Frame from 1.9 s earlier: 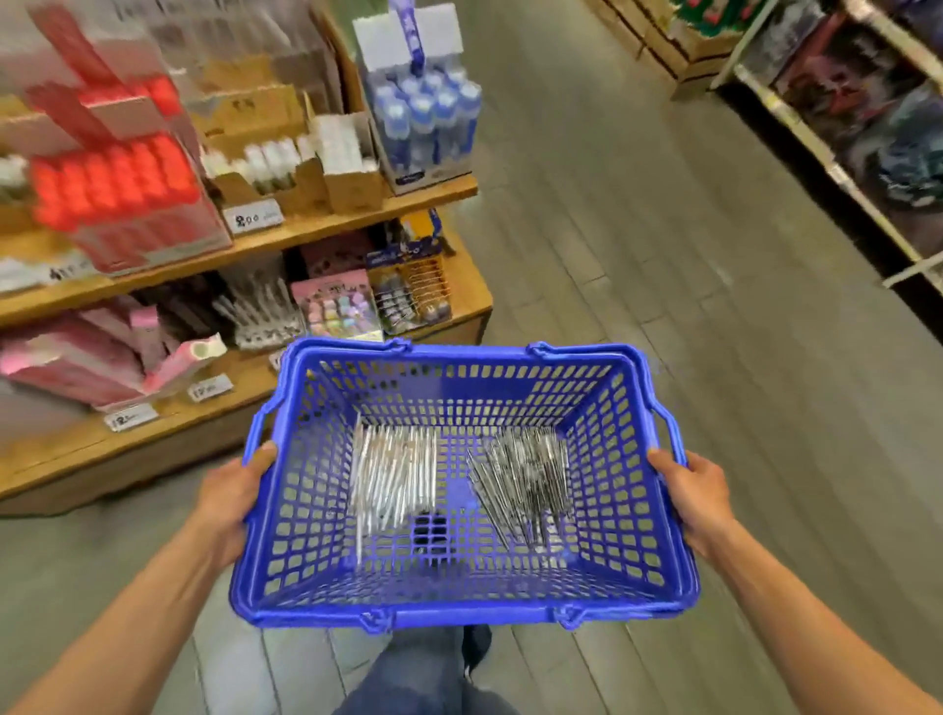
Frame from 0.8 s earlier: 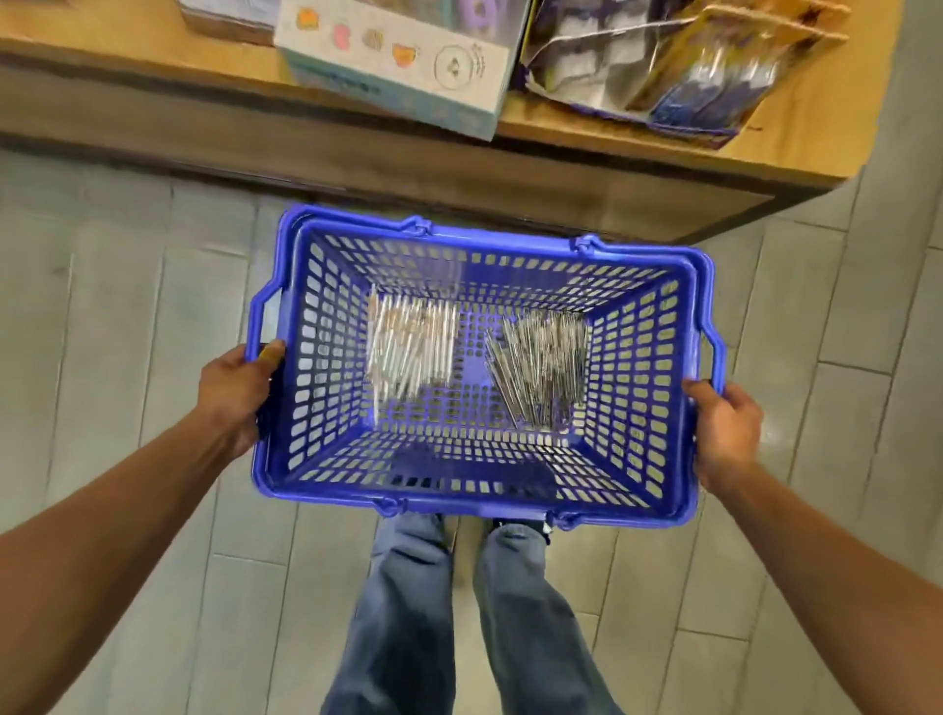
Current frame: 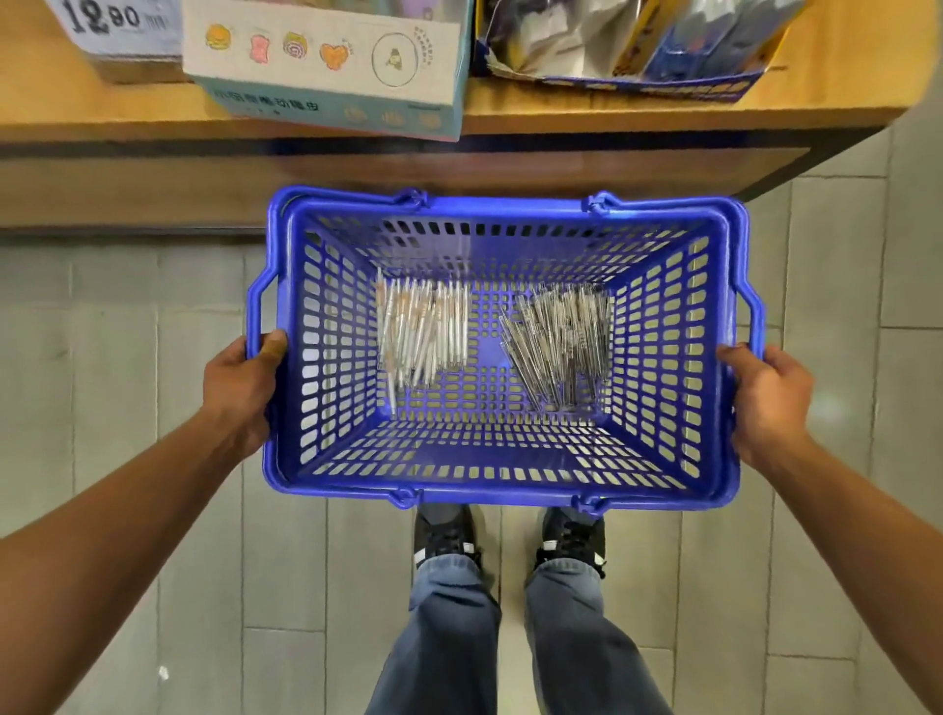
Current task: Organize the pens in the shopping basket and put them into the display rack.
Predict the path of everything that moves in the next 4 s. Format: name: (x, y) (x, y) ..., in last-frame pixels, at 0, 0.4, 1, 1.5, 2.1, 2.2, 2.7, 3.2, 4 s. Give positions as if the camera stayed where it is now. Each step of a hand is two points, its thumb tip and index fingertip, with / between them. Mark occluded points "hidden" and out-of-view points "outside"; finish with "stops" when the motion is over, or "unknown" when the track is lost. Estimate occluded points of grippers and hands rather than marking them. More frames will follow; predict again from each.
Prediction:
bunch of dark grey pens: (557, 342) (557, 342) (557, 342) (557, 342) (557, 342) (557, 342) (552, 330) (427, 352) (436, 359)
left hand: (280, 328)/(287, 338) (279, 328)/(290, 341) (298, 330)/(269, 303) (406, 307)/(416, 307) (441, 323)/(451, 319) (440, 323)/(451, 318) (443, 325)/(453, 319) (423, 314)/(437, 317) (439, 305)/(418, 298)
right hand: (721, 340)/(726, 352) (726, 331)/(730, 344) (711, 344)/(757, 315) (546, 344)/(553, 350) (524, 380)/(526, 376) (520, 376)/(525, 375) (509, 364)/(524, 382) (505, 352)/(515, 355) (422, 344)/(433, 348)

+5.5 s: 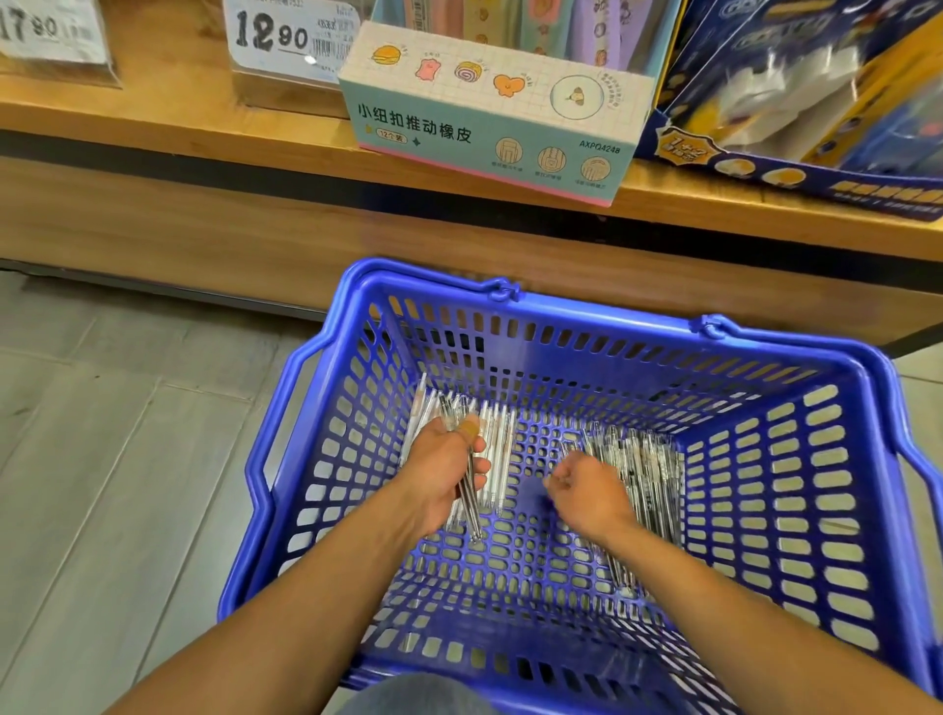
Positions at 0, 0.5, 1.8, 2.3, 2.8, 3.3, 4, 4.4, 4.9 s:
bunch of dark grey pens: (466, 475) (462, 473) (462, 472) (465, 467) (466, 474) (469, 470) (486, 488) (468, 469) (469, 469)
left hand: (471, 418)/(479, 422) (478, 419)/(478, 424) (492, 419)/(472, 421) (501, 422)/(494, 423) (494, 418)/(491, 425) (500, 406)/(491, 421) (518, 439)/(529, 448) (496, 437)/(484, 427) (491, 414)/(496, 422)
right hand: (549, 476)/(551, 483) (552, 485)/(563, 498) (525, 451)/(531, 458) (469, 480)/(483, 472) (591, 503)/(599, 510) (510, 443)/(516, 452) (479, 460)/(500, 471) (569, 475)/(582, 464) (557, 474)/(565, 496)

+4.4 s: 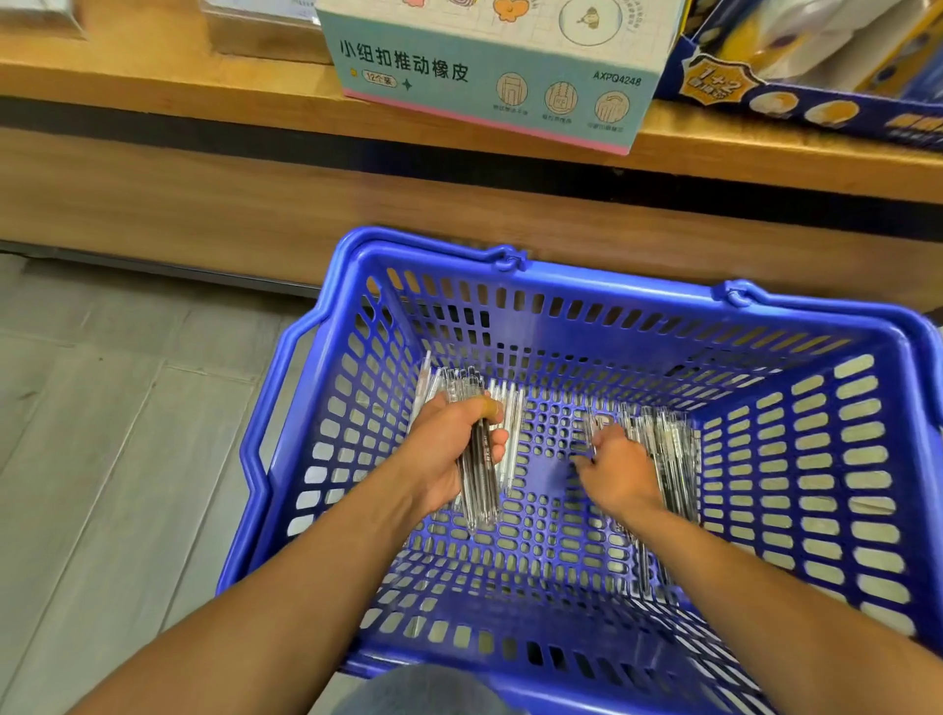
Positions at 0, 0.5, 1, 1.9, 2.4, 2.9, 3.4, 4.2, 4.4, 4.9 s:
left hand: (503, 416)/(491, 407) (497, 392)/(504, 400) (501, 403)/(472, 399) (498, 410)/(492, 408) (514, 399)/(478, 400) (509, 409)/(481, 399) (502, 401)/(505, 403) (517, 407)/(508, 411) (497, 403)/(498, 402) (498, 402)/(501, 405)
right hand: (580, 454)/(594, 444) (567, 454)/(576, 477) (477, 448)/(491, 450) (614, 483)/(617, 451) (518, 430)/(522, 413) (557, 440)/(571, 442) (598, 465)/(607, 439) (493, 432)/(505, 426) (591, 446)/(600, 455) (608, 447)/(622, 461)

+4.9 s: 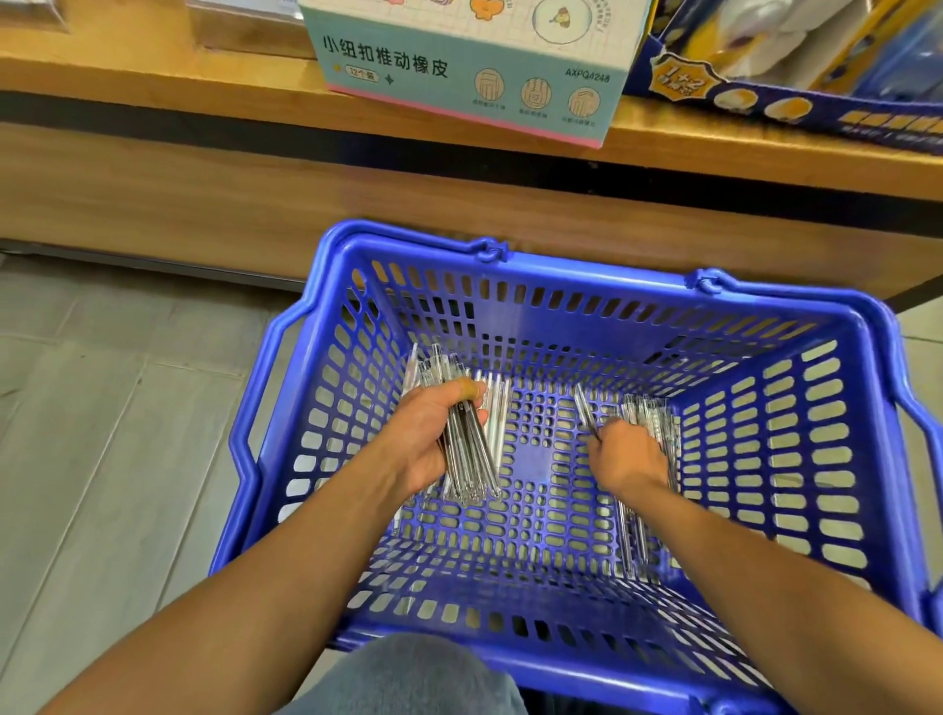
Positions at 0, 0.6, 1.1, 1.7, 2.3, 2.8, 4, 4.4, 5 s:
bunch of dark grey pens: (461, 427) (467, 430) (456, 419) (464, 433) (478, 432) (472, 430) (470, 429) (419, 431) hidden
left hand: (483, 391)/(487, 394) (498, 376)/(494, 395) (481, 394)/(481, 393) (500, 390)/(504, 403) (514, 420)/(486, 404) (509, 411)/(481, 403) (501, 408)/(472, 395) (451, 405)/(425, 400) unknown
right hand: (592, 435)/(606, 449) (467, 429)/(485, 431) (600, 471)/(610, 458) (517, 423)/(517, 408) (554, 408)/(552, 427) (627, 492)/(637, 454) (596, 439)/(612, 439) (634, 415)/(617, 458) unknown

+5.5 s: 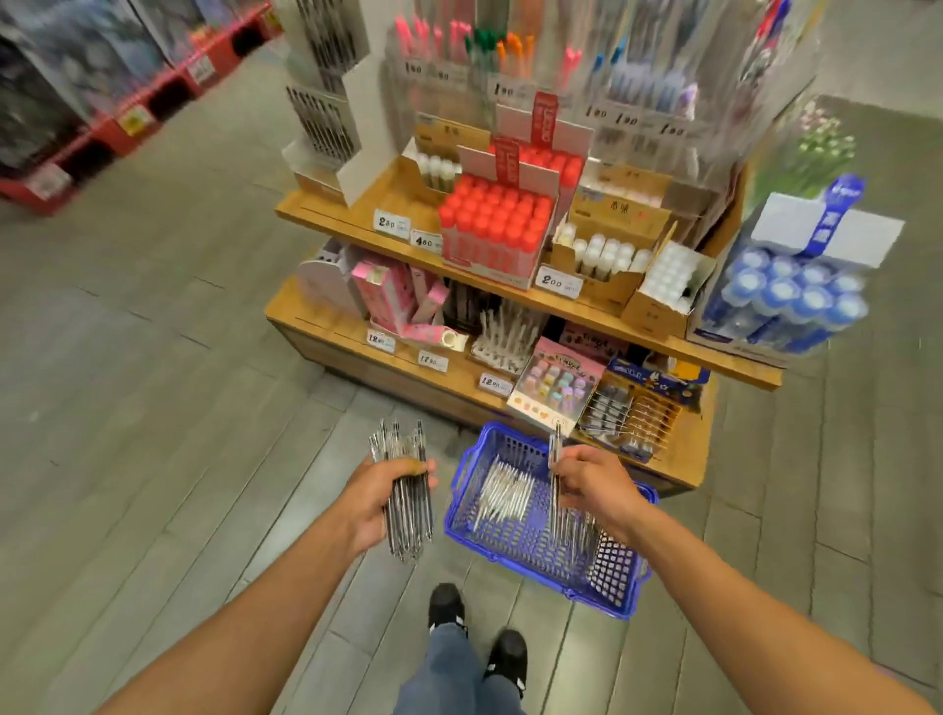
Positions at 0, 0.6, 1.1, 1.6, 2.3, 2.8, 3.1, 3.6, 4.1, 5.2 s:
bunch of dark grey pens: (404, 491) (241, 409) (168, 276) (207, 177) (247, 144) (256, 137) (261, 137) (263, 135) stops
dark grey pen: (554, 484) (383, 385) (282, 270) (291, 175) (320, 103) (332, 126) (337, 135) hidden hidden hidden
left hand: (428, 471)/(436, 469) (264, 392)/(272, 388) (188, 261)/(207, 268) (219, 157)/(241, 175) (261, 133)/(273, 144) (272, 127)/(282, 137) (276, 128)/(286, 138) (279, 131)/(285, 134) (271, 113)/(285, 128) (276, 113)/(290, 130)
right hand: (552, 470)/(551, 467) (384, 356)/(381, 357) (287, 244)/(282, 248) (297, 155)/(298, 160) (325, 101)/(324, 97) (332, 126)/(334, 125) (337, 131)/(342, 132) (315, 136)/(318, 135) (310, 61)/(321, 62) (295, 86)/(307, 96)

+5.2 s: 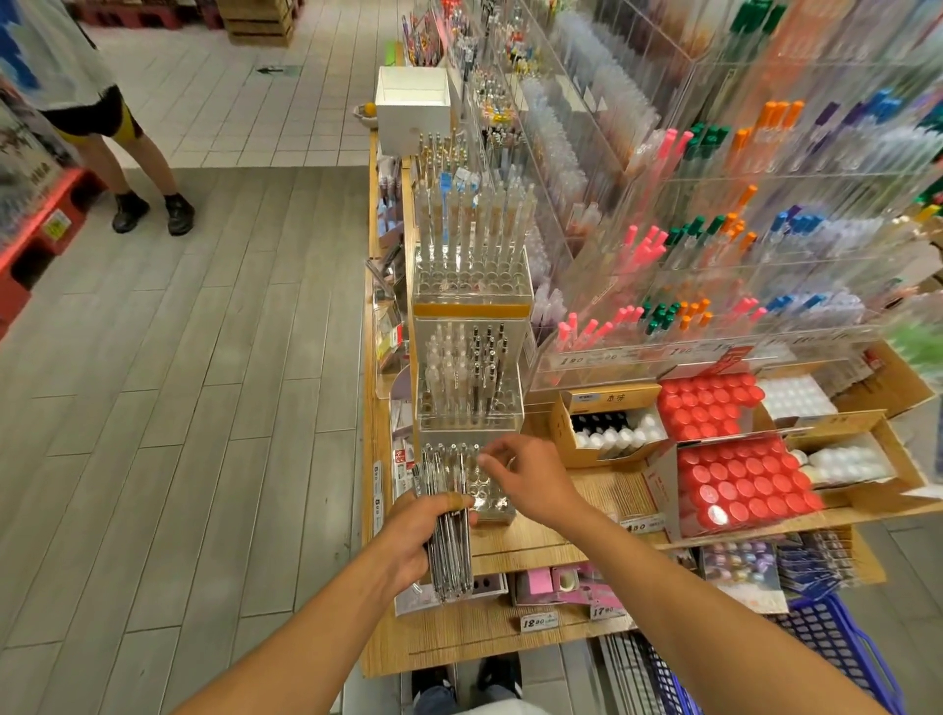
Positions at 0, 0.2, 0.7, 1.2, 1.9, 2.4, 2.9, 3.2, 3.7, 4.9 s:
bunch of dark grey pens: (445, 528) (454, 528) (438, 534) (436, 531) (448, 530) (433, 532) (425, 533) (427, 530) (429, 529) (412, 538)
dark grey pen: hidden hidden hidden hidden hidden (490, 476) (483, 454) (480, 460) (475, 469) hidden
left hand: (473, 506)/(468, 502) (483, 508)/(474, 498) (461, 507)/(467, 511) (459, 505)/(466, 511) (476, 509)/(482, 514) (459, 500)/(464, 503) (444, 504)/(451, 507) (446, 504)/(452, 507) (461, 504)/(443, 499) (432, 507)/(437, 504)
right hand: (478, 457)/(485, 455) (472, 470)/(474, 470) (499, 453)/(506, 448) (495, 455)/(499, 449) (469, 464)/(468, 465) (495, 433)/(496, 431) (484, 442)/(486, 439) (481, 451)/(477, 442) (474, 460)/(470, 450) (472, 438)/(481, 441)

